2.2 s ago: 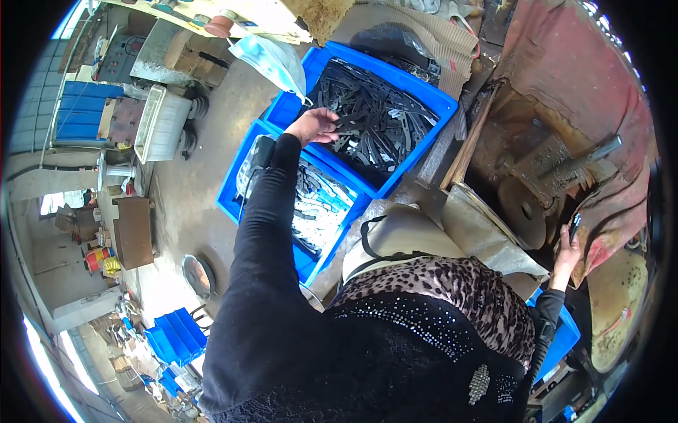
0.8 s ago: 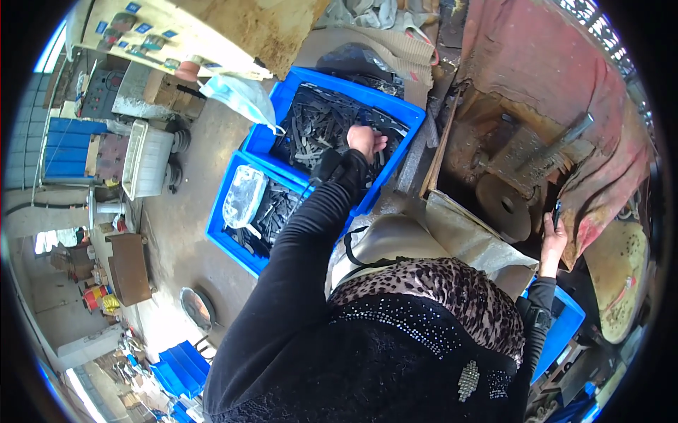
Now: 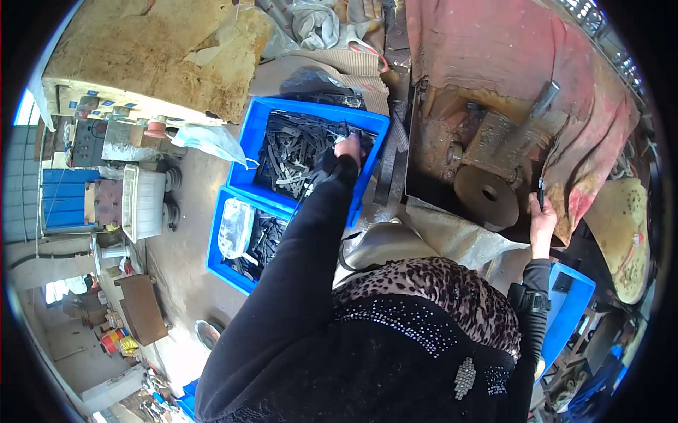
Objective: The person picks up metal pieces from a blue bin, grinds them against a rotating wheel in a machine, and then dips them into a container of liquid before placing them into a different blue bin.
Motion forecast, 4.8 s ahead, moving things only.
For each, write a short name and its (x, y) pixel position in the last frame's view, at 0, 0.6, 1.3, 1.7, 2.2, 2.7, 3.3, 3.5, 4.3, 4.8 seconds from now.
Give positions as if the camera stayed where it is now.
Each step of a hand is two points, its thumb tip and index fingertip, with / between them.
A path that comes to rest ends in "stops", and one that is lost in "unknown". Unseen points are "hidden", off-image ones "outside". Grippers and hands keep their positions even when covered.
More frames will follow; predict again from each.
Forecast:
bunch of dark metal strips: (541, 194) (539, 195) (536, 185) (530, 181) (530, 180) (532, 180) (533, 180) (533, 180) (531, 182) (558, 172)
dark flat metal strip: (347, 132) (351, 119) (443, 137) (471, 157) (442, 133) (446, 137) (443, 129) (447, 127) (445, 139) (451, 144)
dark flat metal strip: (342, 133) (334, 117) (433, 129) (461, 149) (440, 131) (444, 134) (443, 127) (445, 125) (439, 135) (449, 140)
left hand: (356, 143)/(356, 148) (341, 127)/(349, 128) (428, 139)/(440, 146) (457, 161)/(461, 167) (434, 142)/(433, 133) (436, 145)/(439, 129) (427, 146)/(442, 128) (431, 146)/(444, 130) (437, 145)/(435, 129) (441, 147)/(446, 134)
right hand: (531, 196)/(531, 197) (529, 197)/(529, 197) (526, 200)/(523, 188) (523, 194)/(518, 185) (522, 191)/(517, 184) (524, 189)/(520, 186) (524, 188)/(520, 184) (524, 188)/(521, 185) (524, 190)/(519, 187) (549, 178)/(544, 178)

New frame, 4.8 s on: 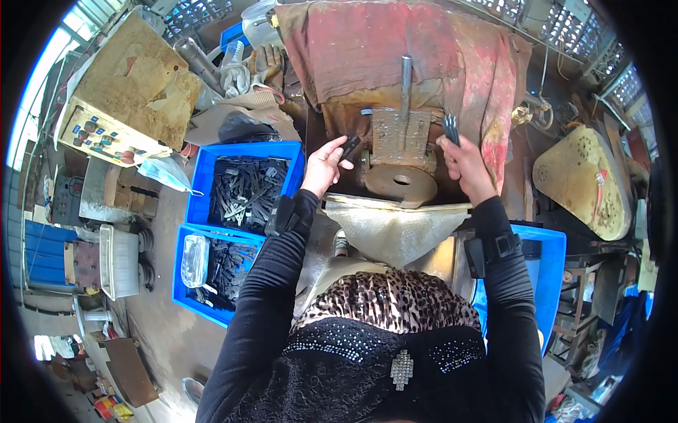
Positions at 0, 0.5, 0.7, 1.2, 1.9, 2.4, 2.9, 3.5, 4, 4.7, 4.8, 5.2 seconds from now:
hinged grinding fixture with lever: (402, 136) (400, 135) (400, 134) (401, 132) (399, 131) (399, 140) (406, 173) (407, 179) stops
bunch of dark metal strips: (451, 131) (417, 61) (409, 56) (410, 55) (408, 54) (417, 80) (411, 238) (412, 248) (448, 173) (436, 174) (441, 179) (414, 247)
dark flat metal strip: (351, 146) (349, 140) (353, 146) (360, 162) (344, 145) (343, 126) (371, 137) (369, 149) (386, 150) (373, 141) (372, 139) (393, 158)
dark flat metal strip: (347, 144) (348, 140) (350, 144) (358, 162) (341, 145) (335, 123) (365, 132) (366, 148) (377, 144) (363, 130) (360, 132) (386, 143)
dark flat metal strip: hidden hidden hidden hidden hidden hidden (391, 153) (390, 159) (413, 152) (436, 197) (442, 203) hidden
left hand: (341, 151)/(346, 140) (342, 154)/(350, 147) (345, 161)/(351, 147) (347, 169)/(353, 163) (338, 159)/(340, 155) (336, 151)/(342, 130) (360, 155)/(362, 153) (363, 169)/(361, 171) (391, 170)/(384, 172) (361, 164)/(368, 137) (358, 158)/(366, 139) (368, 160)/(381, 156)
right hand: (443, 140)/(441, 143) (405, 70)/(413, 57) (401, 62)/(409, 54) (400, 61)/(407, 63) (401, 62)/(407, 62) (407, 88)/(414, 87) (412, 242)/(409, 226) (404, 257)/(404, 245) (441, 165)/(436, 167) (433, 173)/(428, 176) (434, 178)/(431, 181) (402, 261)/(402, 239)

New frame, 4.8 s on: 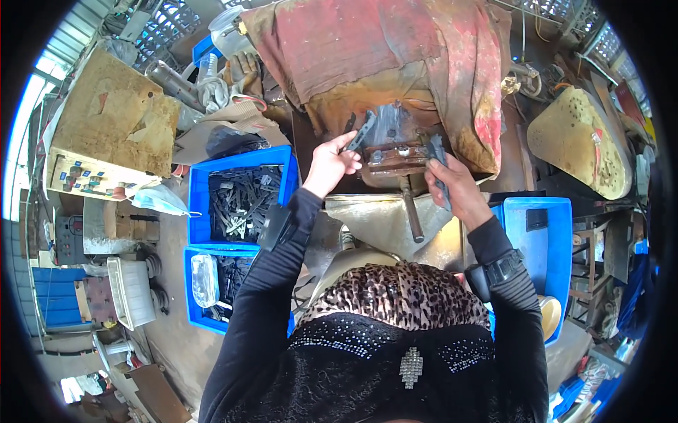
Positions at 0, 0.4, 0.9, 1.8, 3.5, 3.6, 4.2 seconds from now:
hinged grinding fixture with lever: (400, 165) (403, 170) (403, 169) (391, 122) stops
bunch of dark metal strips: (439, 164) (421, 236) (415, 245) (391, 36) (495, 163) (504, 171) (507, 273)
dark flat metal strip: (361, 132) (386, 148) (394, 149) hidden hidden hidden hidden
dark flat metal strip: (349, 127) (376, 133) (379, 138) (335, 145) (324, 139) (325, 137) (315, 140)
left hand: (351, 153)/(355, 133) (360, 153)/(373, 147) (363, 157)/(372, 152) (331, 175)/(338, 150) (321, 167)/(327, 147) (320, 167)/(327, 147) (309, 167)/(319, 146)
right hand: (431, 164)/(429, 167) (410, 252)/(408, 230) (412, 250)/(410, 235) (379, 50)/(383, 51) (491, 177)/(487, 173) (502, 185)/(498, 181) (507, 279)/(505, 282)

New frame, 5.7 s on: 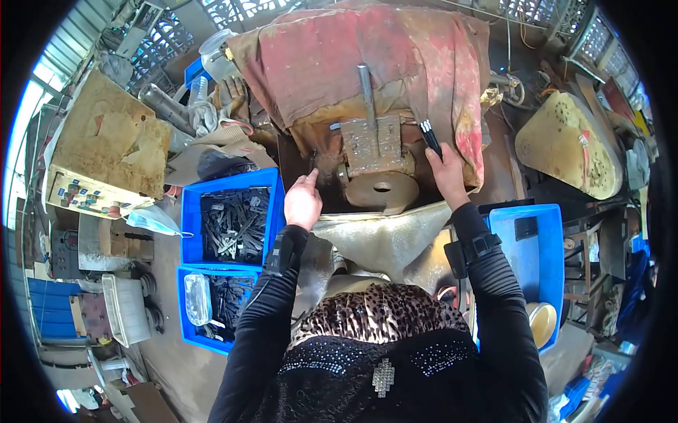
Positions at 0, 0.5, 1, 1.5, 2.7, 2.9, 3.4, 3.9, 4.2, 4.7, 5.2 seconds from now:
hinged grinding fixture with lever: (373, 142) (373, 142) (373, 142) (373, 142) (373, 142) (373, 142) (375, 140) (375, 141) (375, 140) (382, 172) (384, 182)
bunch of dark metal strips: (431, 140) (434, 145) (457, 144) (502, 221) hidden hidden hidden hidden hidden hidden hidden
dark flat metal strip: (312, 164) (314, 164) (313, 164) (311, 164) (310, 157) (313, 95) (350, 58) (351, 58) (354, 55) (402, 176) (407, 216)
left hand: (312, 189)/(316, 172) (310, 189)/(314, 172) (309, 187)/(313, 171) (307, 187)/(312, 172) (308, 184)/(314, 166) (323, 122)/(322, 106) (372, 82)/(358, 71) (371, 82)/(359, 72) (372, 82)/(364, 70) (395, 208)/(398, 196) (395, 246)/(403, 231)
right hand: (428, 149)/(434, 152) (431, 155)/(439, 157) (452, 152)/(455, 149) (499, 220)/(497, 220) (447, 151)/(440, 145) (434, 146)/(429, 143) (430, 146)/(425, 146) (423, 138)/(420, 142) (421, 139)/(417, 142) (399, 138)/(397, 142) (377, 134)/(373, 135)

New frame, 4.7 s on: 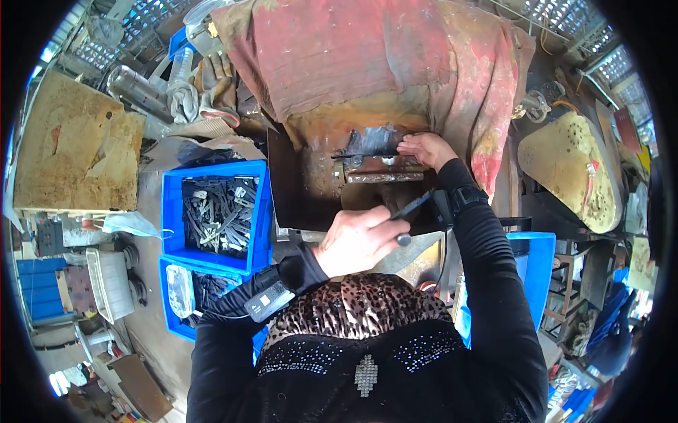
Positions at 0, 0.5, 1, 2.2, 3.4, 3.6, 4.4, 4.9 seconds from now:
hinged grinding fixture with lever: (385, 182) (384, 192) (384, 192) (383, 196) (385, 205) stops
dark flat metal strip: (366, 157) (366, 157) (366, 157) (366, 157) (366, 157) (370, 166) (447, 183) (398, 278)
dark flat metal strip: (411, 207) (408, 246) (408, 234) (414, 241) (347, 151) (347, 148) (401, 200) (365, 167)
left hand: (398, 243)/(403, 231) (390, 273)/(401, 263) (392, 268)/(396, 259) (395, 275)/(401, 263) (338, 186)/(340, 167) (339, 182)/(337, 174) (388, 221)/(411, 202) (342, 173)/(360, 165)
right hand: (405, 136)/(402, 139) (383, 131)/(377, 131) (439, 99)/(412, 131) (376, 131)/(375, 135) (392, 267)/(388, 259) (393, 266)/(390, 261) (424, 198)/(419, 187) (389, 294)/(387, 269)

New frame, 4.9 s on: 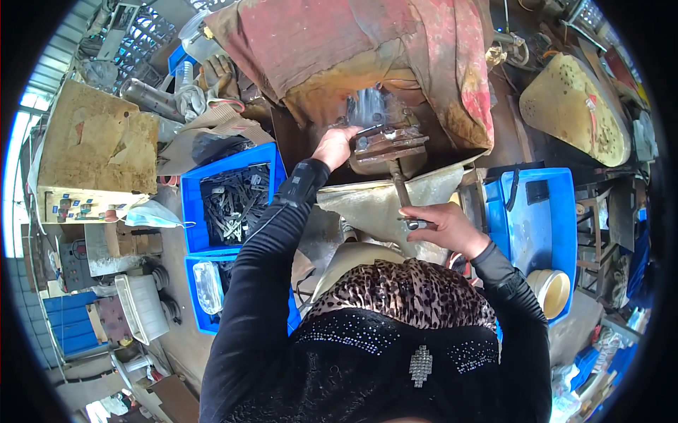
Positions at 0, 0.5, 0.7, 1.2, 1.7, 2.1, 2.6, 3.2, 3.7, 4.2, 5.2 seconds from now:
hinged grinding fixture with lever: (391, 153) (391, 154) (391, 154) (372, 127) (374, 104) stops
dark flat metal strip: (417, 224) (401, 232) (400, 236) (388, 100) (368, 12) (382, 8) (419, 57) (433, 123) (436, 119) (435, 117) (430, 120)
dark flat metal strip: hidden hidden hidden hidden hidden hidden hidden (238, 198) (235, 175) (245, 206) hidden
left hand: (347, 140)/(362, 130) (352, 144)/(370, 134) (348, 147)/(364, 138) (312, 152)/(312, 133) (337, 166)/(338, 148) (305, 175)/(307, 160) (248, 216)/(247, 214) (240, 206)/(238, 202) (243, 193)/(233, 177) (252, 216)/(253, 215) (271, 207)/(269, 206)
right hand: (410, 238)/(404, 212) (406, 241)/(402, 222) (407, 238)/(403, 221) (392, 117)/(386, 99) (359, 22)/(365, 16) (371, 20)/(370, 14) (406, 69)/(401, 71) (426, 130)/(428, 128) (427, 126)/(430, 128) (430, 128)/(432, 127) (426, 134)/(419, 128)

